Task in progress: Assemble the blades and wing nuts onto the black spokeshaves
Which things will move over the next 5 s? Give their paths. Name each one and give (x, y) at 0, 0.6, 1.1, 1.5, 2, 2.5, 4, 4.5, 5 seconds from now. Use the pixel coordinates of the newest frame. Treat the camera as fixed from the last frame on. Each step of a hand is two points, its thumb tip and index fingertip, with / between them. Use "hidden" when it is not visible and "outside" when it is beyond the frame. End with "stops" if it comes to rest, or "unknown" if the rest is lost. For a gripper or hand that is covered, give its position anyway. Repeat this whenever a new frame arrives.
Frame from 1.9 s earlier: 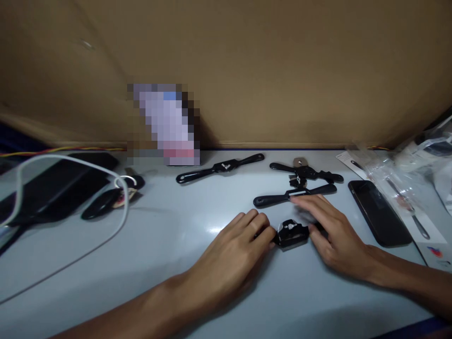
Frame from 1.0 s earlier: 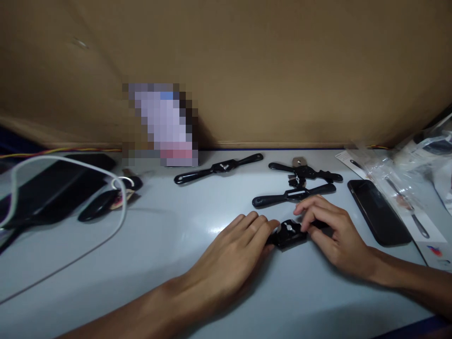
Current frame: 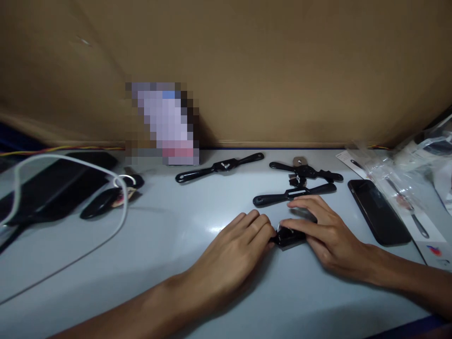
black spokeshave: (291, 237) (290, 236) (290, 236) (291, 236) (290, 237) (290, 238) (290, 237) (289, 236) (290, 221)
slotted steel blade: hidden hidden hidden hidden hidden hidden (285, 227) (294, 209) (295, 205)
black cap plate: (289, 232) (289, 229) (289, 229) (289, 228) (289, 227) (289, 224) (278, 201) stops
silver wing nut: (289, 227) (289, 226) (289, 227) (290, 226) (289, 226) hidden (274, 198) stops
left hand: (271, 237)/(273, 244) (268, 238)/(284, 226) (267, 240)/(287, 216) (267, 239)/(285, 217) (268, 240)/(284, 217) (268, 239)/(285, 217) (268, 241)/(284, 218) (263, 242)/(289, 214) (246, 191)/(239, 165)
right hand: (307, 226)/(284, 231) (307, 224)/(296, 229) (306, 220)/(297, 226) (308, 224)/(292, 232) (308, 226)/(287, 234) (309, 225)/(285, 230) (303, 226)/(287, 226) (307, 235)/(287, 226) (286, 237)/(283, 204)

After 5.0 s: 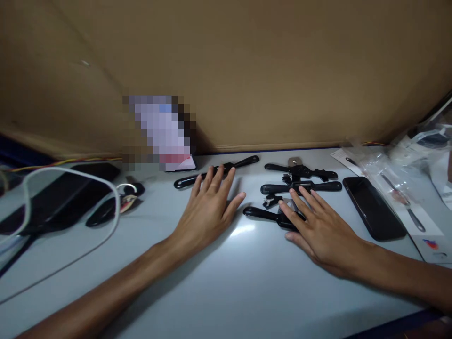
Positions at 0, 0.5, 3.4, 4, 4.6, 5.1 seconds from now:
black spokeshave: (286, 220) (287, 214) (286, 185) stops
black spokeshave: (222, 170) (213, 206) (258, 223) (256, 221) (264, 236) (265, 236)
silver wing nut: hidden hidden (259, 227) (257, 223) (261, 237) (261, 234)
left hand: (242, 193)/(235, 168) (238, 193)/(239, 189) (263, 226)/(267, 212) (267, 226)/(260, 210) (274, 247)/(266, 237) (267, 252)/(269, 242)
right hand: (282, 236)/(279, 204) (292, 225)/(284, 222) unknown

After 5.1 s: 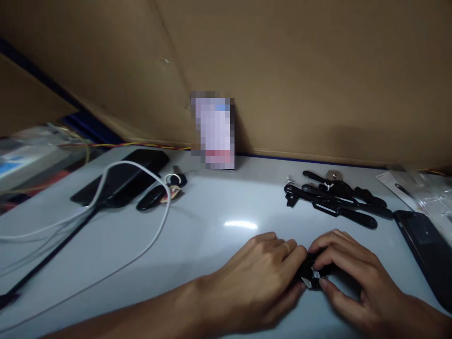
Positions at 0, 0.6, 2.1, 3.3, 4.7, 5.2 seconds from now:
black spokeshave: (312, 272) (315, 265) (314, 263) (313, 262) (311, 247) (311, 246)
slotted steel blade: (308, 281) (313, 273) (313, 274) (314, 274) (316, 263) (315, 264)
black cap plate: (314, 278) (318, 270) (317, 270) (319, 269) (319, 258) (319, 258)
silver wing nut: (316, 274) (319, 267) (322, 265) (320, 267) (314, 251) (315, 250)
left hand: (300, 283)/(302, 271) (302, 283)/(301, 268) (303, 270)/(303, 257) (307, 267)/(306, 256) (295, 256)/(296, 241) (295, 257)/(297, 241)
right hand: (327, 274)/(316, 277) (328, 272)/(315, 290) (327, 267)/(319, 270) (329, 267)/(322, 278) (342, 263)/(336, 208) (339, 255)/(333, 235)

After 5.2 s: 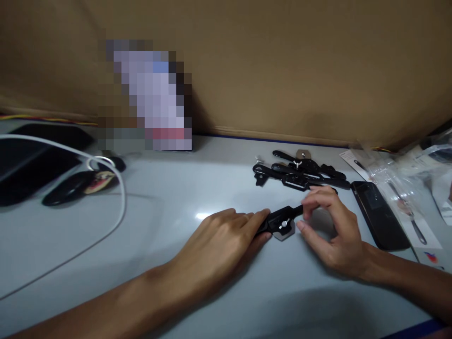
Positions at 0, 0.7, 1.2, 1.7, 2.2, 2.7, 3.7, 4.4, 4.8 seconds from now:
black spokeshave: (295, 182) (295, 182) (295, 182) (295, 182) (295, 182) (295, 182) (296, 191) (303, 227) (303, 227)
black spokeshave: (280, 219) (279, 220) (277, 220) (274, 209) (264, 193) (262, 195) (250, 215) (249, 211) (248, 218)
black spokeshave: (314, 174) (314, 174) (314, 174) (314, 174) (314, 174) hidden hidden hidden (298, 211)
black spokeshave: (309, 166) (309, 166) (309, 166) (309, 166) (309, 166) (309, 166) (309, 166) (295, 184) (288, 193)
slotted steel blade: hidden hidden hidden hidden hidden hidden (273, 174) (270, 170) (273, 195)
slotted steel blade: (283, 234) (284, 234) (273, 225) (297, 224) (318, 222) stops
black cap plate: (284, 227) (284, 226) (297, 235) (313, 246) (331, 258) stops
silver wing nut: (285, 223) (284, 221) hidden hidden hidden (290, 259) stops
left hand: (264, 231)/(267, 217) (264, 230)/(266, 219) (264, 226)/(266, 220) (253, 216)/(264, 202) (247, 209)/(268, 188) (267, 222)/(272, 202) (267, 224)/(267, 210) (251, 208)/(259, 178) (251, 216)/(278, 191)
right hand: (302, 221)/(294, 203) (305, 230)/(288, 181) (286, 242)/(272, 238) (293, 246)/(288, 247) (347, 166)/(333, 162) (304, 191)/(306, 171) (314, 189)/(312, 186) (284, 178)/(271, 174) (304, 188)/(294, 189)

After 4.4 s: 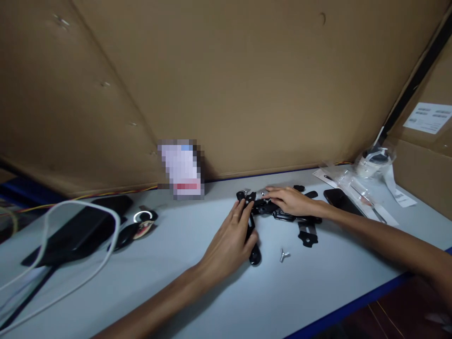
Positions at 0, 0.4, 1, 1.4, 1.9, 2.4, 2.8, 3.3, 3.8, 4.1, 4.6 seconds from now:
black spokeshave: (250, 230) (249, 233) (250, 234) (244, 220) (245, 215) (248, 215) stops
black spokeshave: hidden (283, 217) (283, 216) (285, 212) (280, 209) (288, 204) (288, 203) (293, 197) stops
black spokeshave: (280, 201) (277, 209) (278, 208) (284, 204) (290, 192) stops
slotted steel blade: (260, 195) (263, 210) (263, 210) (263, 210) (263, 210) (263, 210) (263, 210) (263, 210) (266, 225) (267, 236) (274, 242)
left hand: (251, 227)/(254, 203) (252, 232)/(268, 208) (253, 236)/(274, 219) (238, 231)/(255, 199) (248, 222)/(249, 199) (247, 222)/(249, 204) (254, 207)/(249, 215) (258, 213)/(253, 221) (256, 214)/(249, 223) (256, 213)/(250, 221) (259, 216)/(253, 224)
right hand: (273, 200)/(262, 199) (288, 203)/(281, 205) (284, 196)/(283, 199) (282, 215)/(282, 203) (282, 219)/(274, 207) (293, 200)/(288, 200) (293, 197)/(290, 200) (290, 207)/(285, 211) (270, 249)/(260, 223) (274, 238)/(267, 239) (279, 248)/(277, 238)

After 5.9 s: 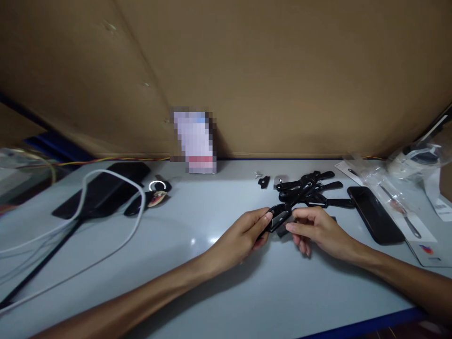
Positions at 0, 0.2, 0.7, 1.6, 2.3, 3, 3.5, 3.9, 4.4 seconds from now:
black spokeshave: (279, 217) (282, 222) (281, 221) (275, 214) (271, 207) (274, 209) (273, 211) (272, 209) (278, 221)
slotted steel blade: (284, 229) (279, 218) (278, 216) (273, 211) (270, 204) (273, 206) (271, 208) (271, 207) (276, 217)
slotted steel blade: (328, 226) (328, 226) (328, 226) (328, 226) (328, 226) (316, 214) (318, 201) (330, 208) (329, 206)
black cap plate: (329, 244) (329, 244) (329, 244) (329, 244) (329, 244) (329, 244) (329, 244) (329, 244) (319, 247)
left hand: (281, 214)/(274, 235) (284, 222)/(278, 240) (281, 220)/(276, 236) (278, 214)/(265, 232) (279, 208)/(260, 226) (283, 211)/(262, 229) (279, 212)/(262, 227) (279, 212)/(262, 228) (281, 220)/(265, 236)
right hand: (282, 227)/(295, 237) (283, 231)/(289, 238) (285, 225)/(298, 239) (306, 194)/(323, 210) (338, 217)/(340, 214) (319, 220)/(315, 209) (323, 198)/(324, 201) (331, 198)/(330, 203) (320, 246)/(326, 247)

